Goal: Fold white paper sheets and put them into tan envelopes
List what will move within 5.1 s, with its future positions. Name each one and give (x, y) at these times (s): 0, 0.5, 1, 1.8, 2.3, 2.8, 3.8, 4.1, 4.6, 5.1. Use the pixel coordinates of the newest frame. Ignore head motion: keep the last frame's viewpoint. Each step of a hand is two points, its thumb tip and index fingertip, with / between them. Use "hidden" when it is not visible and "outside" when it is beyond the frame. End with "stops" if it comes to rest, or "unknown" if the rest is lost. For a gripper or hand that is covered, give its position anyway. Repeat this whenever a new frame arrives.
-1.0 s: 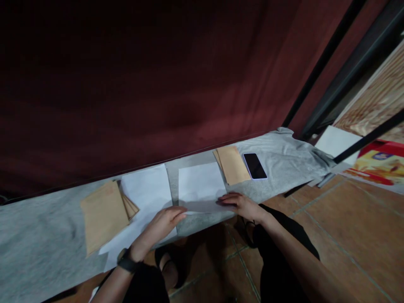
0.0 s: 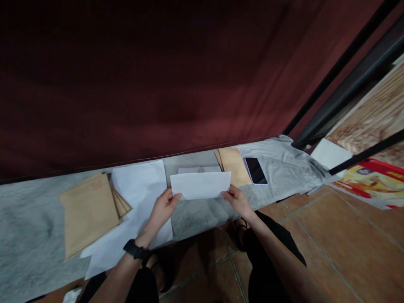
white paper sheet: (201, 183) (206, 170) (199, 185) (197, 188) (198, 189) (197, 190) (196, 186) (196, 187) (195, 183) (195, 180)
left hand: (182, 195)/(181, 194) (179, 191)/(174, 196) (179, 185)/(175, 189) (200, 193)/(198, 181) (191, 192)/(185, 180) (202, 229)/(202, 203) (177, 211)/(183, 206) (178, 210)/(182, 210) (176, 195)/(174, 201) (173, 186)/(172, 192)
right hand: (222, 192)/(221, 194) (234, 178)/(232, 176) (223, 177)/(228, 162) (202, 202)/(198, 191) (210, 195)/(211, 181) (211, 207)/(207, 192) (223, 199)/(226, 208) (222, 202)/(219, 205) (217, 187)/(215, 185) (216, 184)/(220, 186)

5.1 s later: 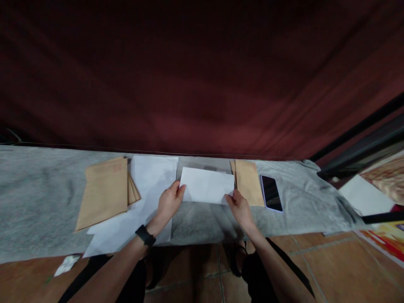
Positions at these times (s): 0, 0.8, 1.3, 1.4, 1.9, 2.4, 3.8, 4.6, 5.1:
left hand: (184, 187)/(182, 192) (183, 184)/(181, 182) (183, 188)/(184, 173) (182, 189)/(185, 173) (185, 188)/(188, 177) (209, 198)/(208, 185) (200, 191)/(204, 178) (195, 184)/(190, 173) (204, 195)/(206, 181)
right hand: (227, 196)/(230, 199) (223, 194)/(229, 182) (218, 194)/(218, 185) (213, 196)/(212, 185) (206, 198)/(207, 186) (211, 198)/(210, 185) (201, 187)/(201, 177) (212, 186)/(217, 176) (206, 191)/(208, 180)

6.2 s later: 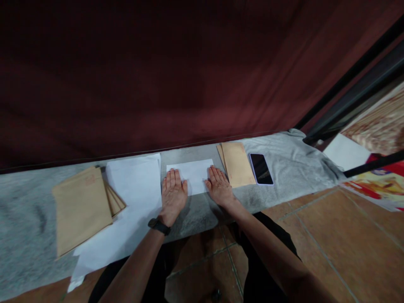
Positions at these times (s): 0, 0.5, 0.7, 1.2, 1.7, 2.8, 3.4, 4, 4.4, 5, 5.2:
left hand: (184, 182)/(177, 171) (183, 182)/(176, 172) (182, 182)/(175, 171) (193, 185)/(191, 171) (188, 185)/(183, 172) (194, 184)/(194, 170) (185, 177)/(181, 166) (180, 180)/(174, 167) (196, 195)/(198, 179) (189, 193)/(188, 178) (187, 193)/(185, 178)
right hand: (207, 182)/(209, 169) (208, 181)/(211, 170) (209, 181)/(211, 169) (197, 184)/(196, 172) (196, 184)/(199, 171) (193, 181)/(193, 170) (196, 176)/(200, 165) (206, 177)/(211, 165) (195, 194)/(196, 180) (205, 194)/(207, 178) (206, 194)/(209, 177)

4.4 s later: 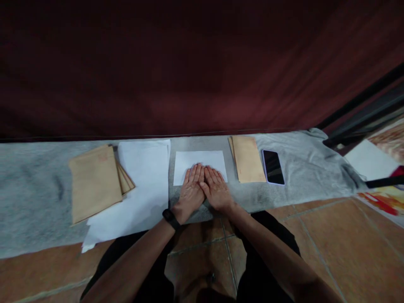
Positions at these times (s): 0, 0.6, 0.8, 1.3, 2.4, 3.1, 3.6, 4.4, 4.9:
white paper sheet: (200, 167) (200, 167) (199, 168) (198, 167) (199, 168) (199, 168) (198, 167) (200, 162) (209, 159)
left hand: (203, 185)/(206, 169) (196, 182)/(196, 167) (194, 181)/(193, 166) (201, 181)/(201, 167) (188, 173)/(183, 161) (197, 170)/(196, 158) (186, 169)/(180, 158) (180, 162)/(178, 149) (197, 171)/(193, 159)
right hand: (202, 184)/(204, 170) (211, 185)/(215, 169) (213, 185)/(218, 169) (209, 181)/(209, 167) (216, 174)/(220, 162) (203, 167)/(204, 157) (207, 165)/(214, 155) (195, 175)/(195, 158) (227, 159)/(216, 151)

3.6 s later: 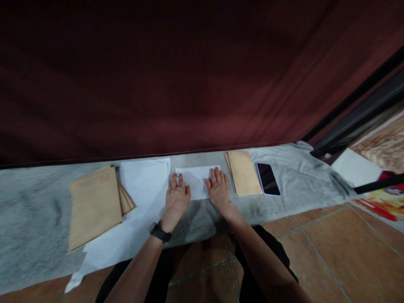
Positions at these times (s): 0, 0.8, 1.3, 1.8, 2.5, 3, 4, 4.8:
white paper sheet: (198, 183) (200, 178) (208, 175) (200, 186) stops
left hand: (186, 186)/(180, 175) (182, 179)/(179, 166) (198, 186)/(193, 175) (181, 190)/(175, 170) (197, 192)/(193, 177) (209, 205)/(204, 189) (205, 197)/(207, 182) (193, 189)/(189, 176)
right hand: (207, 180)/(212, 170) (196, 191)/(195, 174) (225, 173)/(214, 167) (225, 183)/(225, 173) (208, 196)/(207, 184) (211, 196)/(215, 182) (206, 193)/(205, 180) (211, 190)/(214, 177)

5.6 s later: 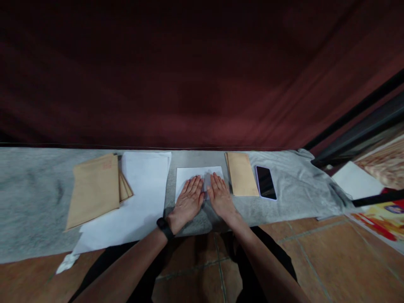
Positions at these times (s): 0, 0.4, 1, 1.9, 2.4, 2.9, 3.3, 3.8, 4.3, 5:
left hand: (201, 195)/(203, 181) (201, 192)/(203, 180) (199, 187)/(199, 174) (198, 188)/(198, 174) (201, 197)/(202, 184) (195, 194)/(190, 180) (201, 199)/(200, 183) (201, 199)/(201, 185) (200, 195)/(202, 182) (194, 186)/(194, 174)
right hand: (208, 189)/(209, 176) (202, 186)/(201, 176) (203, 181)/(205, 171) (208, 195)/(209, 182) (207, 199)/(208, 185) (211, 199)/(217, 185) (209, 200)/(211, 185) (211, 194)/(216, 181) (204, 190)/(205, 179) (205, 184)/(207, 173)

